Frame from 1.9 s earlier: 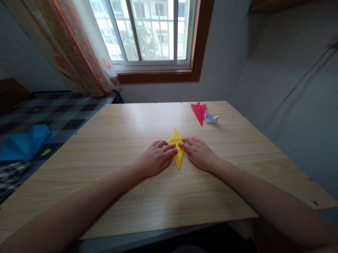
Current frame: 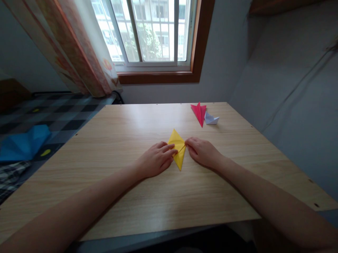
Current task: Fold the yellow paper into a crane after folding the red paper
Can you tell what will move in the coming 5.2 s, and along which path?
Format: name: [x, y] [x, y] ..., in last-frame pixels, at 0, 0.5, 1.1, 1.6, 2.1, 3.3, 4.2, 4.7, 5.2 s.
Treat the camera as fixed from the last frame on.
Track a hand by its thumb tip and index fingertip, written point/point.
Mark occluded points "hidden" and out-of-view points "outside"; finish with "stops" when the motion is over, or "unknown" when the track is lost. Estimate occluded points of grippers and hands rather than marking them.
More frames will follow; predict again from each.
left hand: [173, 159]/[177, 153] [171, 158]/[176, 147] [172, 158]/[176, 148] [173, 158]/[175, 150] [173, 158]/[176, 151] [172, 158]/[176, 145] [172, 156]/[173, 145] [172, 156]/[172, 151] [173, 158]/[172, 152]

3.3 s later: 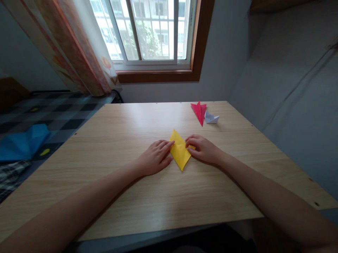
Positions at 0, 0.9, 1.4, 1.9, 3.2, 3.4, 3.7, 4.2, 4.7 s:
left hand: [172, 157]/[176, 145] [172, 155]/[173, 144] [172, 155]/[172, 150] [172, 158]/[172, 151] [170, 155]/[170, 155] [170, 155]/[171, 156] [172, 156]/[172, 155] [170, 153]/[171, 153] [168, 150]/[168, 151]

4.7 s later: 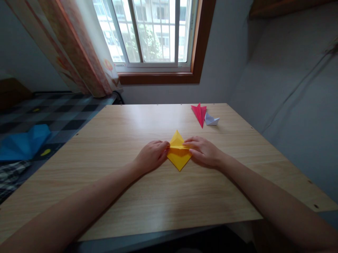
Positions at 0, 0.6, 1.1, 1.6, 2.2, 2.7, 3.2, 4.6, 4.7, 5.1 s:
right hand: [188, 151]/[182, 147] [189, 149]/[185, 151] [187, 147]/[185, 149] [189, 145]/[186, 148] [190, 147]/[185, 147] [193, 146]/[188, 146] [192, 146]/[188, 148] [188, 148]/[186, 151] stops

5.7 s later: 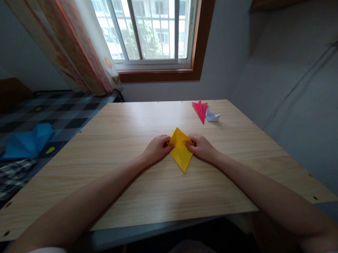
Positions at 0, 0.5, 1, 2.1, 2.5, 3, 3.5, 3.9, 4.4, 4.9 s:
left hand: [173, 146]/[169, 148] [174, 145]/[169, 151] [172, 145]/[167, 149] [171, 146]/[168, 148] [171, 146]/[168, 148] [171, 146]/[168, 148] [171, 146]/[168, 148] [171, 146]/[172, 142] [172, 145]/[170, 145] [174, 146]/[172, 147]

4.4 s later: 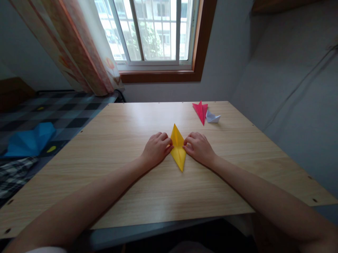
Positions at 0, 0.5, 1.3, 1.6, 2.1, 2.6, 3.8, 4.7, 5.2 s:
yellow origami paper: [178, 148] [178, 149] [180, 154] [181, 155] [181, 155] [182, 159] [182, 160] [182, 155] [182, 154]
left hand: [173, 146]/[170, 146] [174, 147]/[172, 148] [177, 154]/[178, 150] [177, 155]/[177, 149] [177, 155]/[177, 148] [178, 161]/[179, 148] [177, 163]/[179, 146] [179, 155]/[179, 144] [181, 166]/[180, 144]
right hand: [185, 147]/[185, 146] [184, 147]/[183, 147] [187, 151]/[184, 150] [185, 151]/[182, 149] [183, 149]/[180, 145] [184, 150]/[180, 147] [183, 149]/[179, 146] [183, 148]/[182, 147] [183, 159]/[178, 146]

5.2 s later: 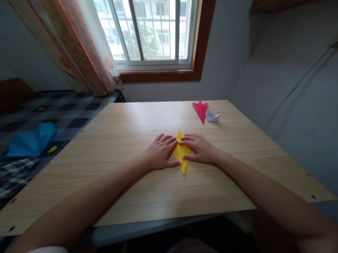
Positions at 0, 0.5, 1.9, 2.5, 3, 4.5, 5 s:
left hand: [181, 164]/[180, 143] [182, 163]/[179, 143] [184, 166]/[177, 141] [183, 161]/[179, 143] [184, 167]/[181, 143] [183, 175]/[186, 152] [180, 166]/[183, 148]
right hand: [183, 157]/[178, 145] [182, 156]/[180, 144] [182, 157]/[179, 144] [183, 153]/[179, 145] [183, 148]/[178, 141] [189, 142]/[184, 135] [186, 145]/[182, 138]

